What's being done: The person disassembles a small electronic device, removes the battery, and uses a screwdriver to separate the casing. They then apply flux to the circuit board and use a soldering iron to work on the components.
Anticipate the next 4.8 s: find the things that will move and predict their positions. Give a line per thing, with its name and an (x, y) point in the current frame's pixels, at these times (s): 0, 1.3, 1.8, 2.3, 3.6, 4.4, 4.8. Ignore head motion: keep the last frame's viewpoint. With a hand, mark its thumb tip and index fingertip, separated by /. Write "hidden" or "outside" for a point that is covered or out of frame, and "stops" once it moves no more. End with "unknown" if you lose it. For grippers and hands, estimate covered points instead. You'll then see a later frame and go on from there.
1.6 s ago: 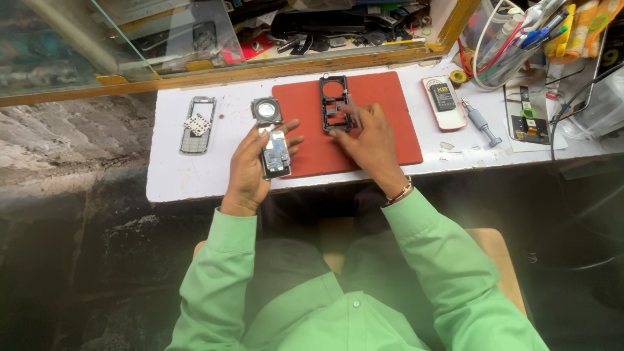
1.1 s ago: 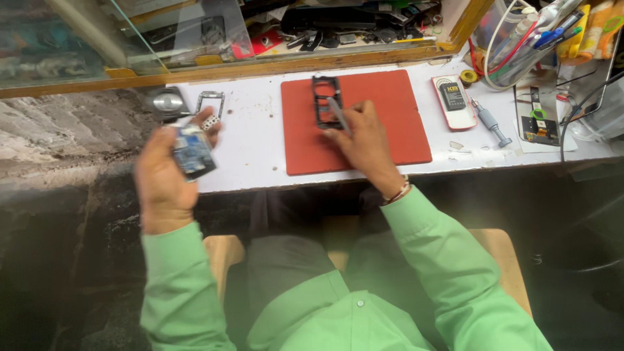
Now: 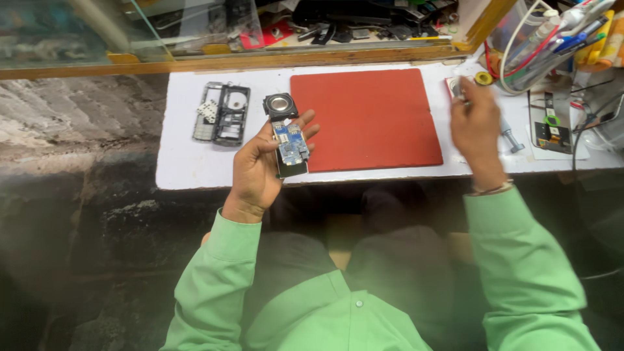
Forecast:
blue circuit board with round speaker: (287, 135) (367, 129) (369, 127) (354, 129) (376, 135) (371, 130) (364, 127)
left hand: (272, 142)/(292, 106) (352, 144)/(360, 138) (364, 154)/(355, 107) (336, 114)/(357, 134) (329, 148)/(326, 134) (340, 145)/(339, 141) (334, 147)/(334, 142)
right hand: (454, 99)/(459, 79) (382, 128)/(378, 118) (380, 126)/(371, 125) (396, 145)/(392, 133) (395, 130)/(381, 122) (390, 126)/(389, 113) (375, 140)/(372, 115)

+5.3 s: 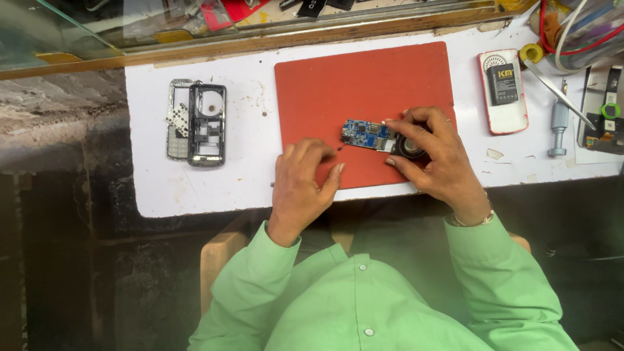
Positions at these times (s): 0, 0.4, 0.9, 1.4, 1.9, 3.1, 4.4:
blue circuit board with round speaker: (382, 138) (377, 137) (381, 131) (375, 148) (367, 157) (366, 155) (360, 152)
left hand: (339, 166)/(334, 156) (331, 150)/(327, 136) (330, 136)/(328, 124) (329, 124)/(335, 125) (322, 127)/(333, 135) (328, 144)/(327, 140) (315, 143)/(315, 142)
right hand: (389, 163)/(390, 125) (379, 165)/(380, 127) (376, 157)/(390, 119) (365, 175)/(389, 142) (356, 181)/(381, 153) (357, 179)/(379, 150) (358, 179)/(372, 146)

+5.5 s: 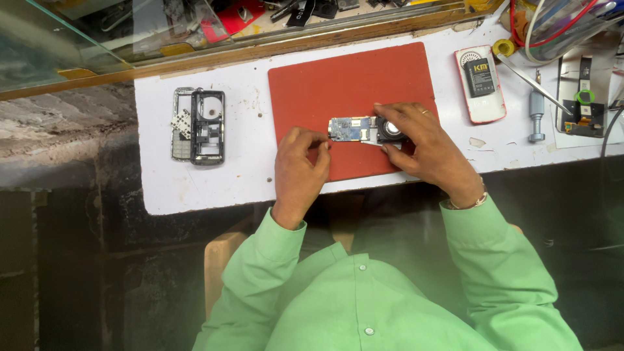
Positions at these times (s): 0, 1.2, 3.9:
blue circuit board with round speaker: (368, 130) (359, 130) (353, 128)
left hand: (326, 145)/(325, 141) (321, 146)/(322, 130) (302, 142)/(306, 123)
right hand: (385, 149)/(375, 104) (386, 143)/(380, 120) unknown

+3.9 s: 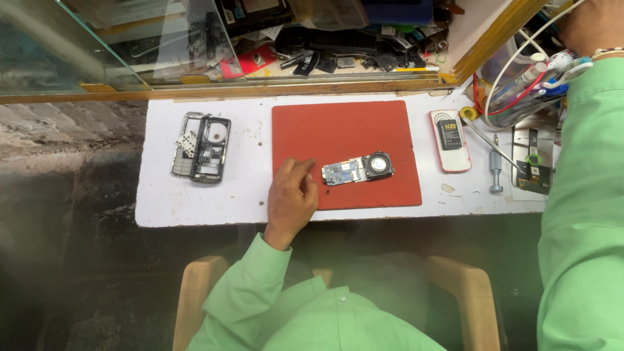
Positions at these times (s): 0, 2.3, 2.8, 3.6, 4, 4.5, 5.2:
round yellow flux jar: hidden (576, 119) (448, 168) (424, 177) (342, 181) (267, 206) (268, 209)
round jar lid with red label: hidden (574, 116) (442, 163) (417, 175) (340, 179) (279, 209) (281, 212)
left hand: (309, 177)/(313, 161) (196, 122)/(192, 108) (184, 124)/(184, 110) (188, 122)/(193, 109) (263, 179)/(252, 137) (285, 228)/(267, 180) (287, 230)/(271, 178)

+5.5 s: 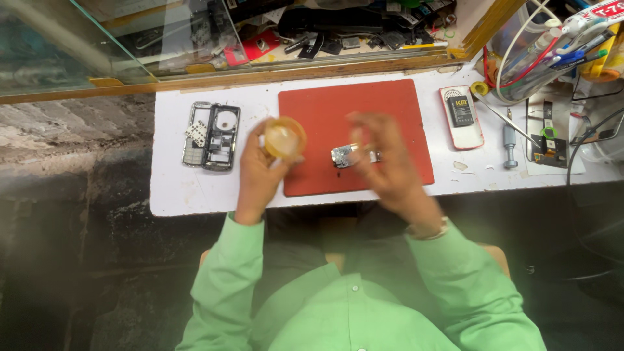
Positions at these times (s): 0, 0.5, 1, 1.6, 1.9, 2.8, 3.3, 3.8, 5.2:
round yellow flux jar: (284, 139) (274, 117) (283, 116) (301, 127) (303, 132) (288, 120) (282, 119) (279, 116) (276, 112)
round jar lid with red label: (366, 144) (487, 119) stops
small flat metal strip: hidden hidden (288, 123) (304, 134) (304, 143) (373, 114) hidden hidden (423, 91)
left hand: (302, 158)/(276, 119) (289, 132)/(260, 100) (295, 137)/(267, 95) (308, 151)/(290, 105) (306, 157)/(296, 109) (301, 143)/(275, 101) (295, 140)/(269, 101) (292, 137)/(265, 98) (291, 132)/(261, 97)
right hand: (353, 153)/(354, 121) (476, 124)/(487, 96) (427, 126)/(431, 113) (348, 147)/(345, 140) (321, 150)/(319, 147) (382, 114)/(381, 108) (507, 132)/(509, 122) (465, 90)/(451, 104) (521, 110)/(519, 103)

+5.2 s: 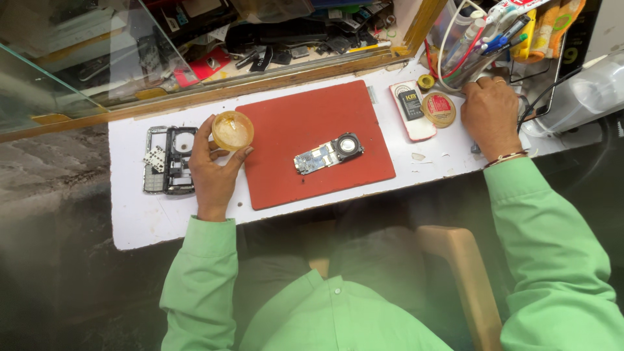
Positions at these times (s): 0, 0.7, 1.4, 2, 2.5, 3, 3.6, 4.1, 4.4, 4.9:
metal tweezers: hidden (499, 69) (316, 131) (292, 139) (318, 117) (319, 121) (375, 173) (349, 195) stops
round yellow flux jar: (233, 132) (232, 131) (239, 134) (244, 136) (237, 131) (235, 130) (218, 130) stops
left hand: (251, 149)/(215, 118) (252, 148)/(215, 116) (260, 154)/(225, 115) (265, 155)/(233, 116) (259, 151)/(221, 114) (257, 146)/(218, 117) (242, 143)/(199, 120) (307, 191)/(298, 185) (310, 186)/(304, 182) (303, 191)/(300, 185)
right hand: (470, 100)/(467, 94) (494, 79)/(495, 78) (309, 134)/(305, 123) (283, 140)/(277, 131) (317, 117)/(314, 110) (323, 115)/(316, 119) (365, 171)/(366, 164) (344, 194)/(344, 188) (343, 197)/(345, 190) (342, 201)/(344, 193)

